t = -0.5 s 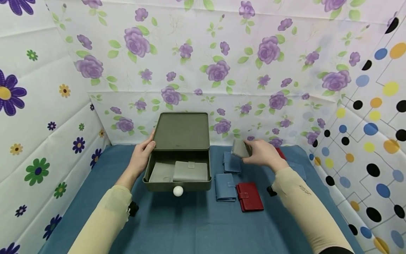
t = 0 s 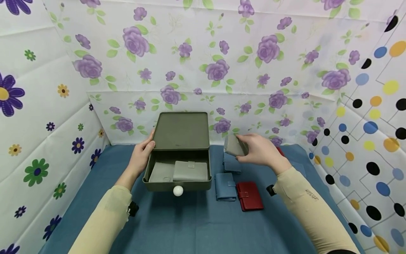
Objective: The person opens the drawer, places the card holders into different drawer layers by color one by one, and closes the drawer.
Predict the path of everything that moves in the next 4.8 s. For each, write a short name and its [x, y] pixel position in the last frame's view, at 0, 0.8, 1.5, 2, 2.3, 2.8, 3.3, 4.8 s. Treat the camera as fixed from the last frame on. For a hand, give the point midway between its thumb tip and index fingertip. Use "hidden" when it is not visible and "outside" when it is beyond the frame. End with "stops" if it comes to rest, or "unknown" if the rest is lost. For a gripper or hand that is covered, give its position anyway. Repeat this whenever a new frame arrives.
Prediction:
gray card holder: [236, 145] [228, 143] [219, 147] [212, 151] [208, 154] [202, 158] [186, 163] [171, 158]
right hand: [233, 146] [224, 144] [216, 148] [209, 152] [205, 155] [200, 159] [185, 162] [170, 164]

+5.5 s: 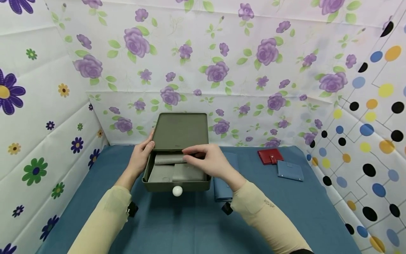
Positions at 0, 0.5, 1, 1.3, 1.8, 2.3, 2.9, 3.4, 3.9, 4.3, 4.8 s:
olive green drawer with white knob: [178, 174] [178, 174] [178, 174] [178, 174] [178, 174] [178, 174] [177, 170] [177, 167] [178, 163] [179, 161] [179, 158]
right hand: [183, 154] [210, 152] [199, 191] [189, 199] [178, 200] [176, 192] [175, 185] [175, 180] [177, 176] [178, 170] [178, 166]

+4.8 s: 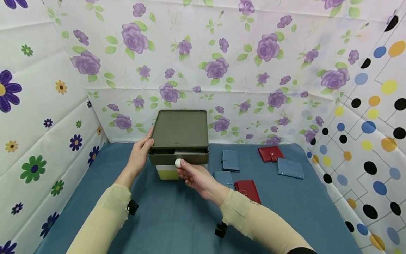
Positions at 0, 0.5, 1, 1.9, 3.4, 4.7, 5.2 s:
white drawer with yellow-green knob: [174, 168] [174, 168] [174, 168] [180, 165] [180, 174] stops
right hand: [177, 164] [178, 159] [179, 158] [179, 168] [177, 185] [177, 193] [193, 200]

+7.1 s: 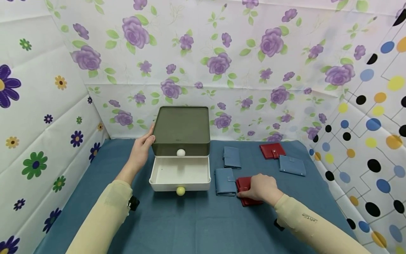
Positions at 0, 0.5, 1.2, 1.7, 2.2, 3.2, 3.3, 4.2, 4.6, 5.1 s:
red card holder with strap: [249, 191] [250, 188] [250, 188] [250, 188] [250, 187] [239, 174] [236, 174] [221, 171] [216, 172] [208, 171]
right hand: [244, 192] [247, 191] [247, 191] [247, 190] [247, 188] [234, 174] [232, 174] [218, 171] [212, 171] [204, 170]

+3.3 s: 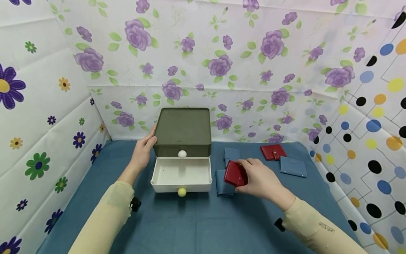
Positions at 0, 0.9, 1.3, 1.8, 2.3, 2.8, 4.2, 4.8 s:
red card holder with strap: [237, 174] [223, 171] [218, 171] [210, 171] [200, 170] [188, 171] [169, 173] [171, 176]
right hand: [233, 175] [219, 172] [213, 172] [205, 171] [195, 170] [183, 172] [165, 172] [165, 174]

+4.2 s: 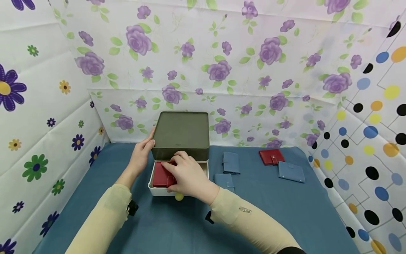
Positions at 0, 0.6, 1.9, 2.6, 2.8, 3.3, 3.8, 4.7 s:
right hand: [163, 175] [163, 177] [165, 177] [167, 176] [171, 175] [190, 170] [212, 168] [255, 162]

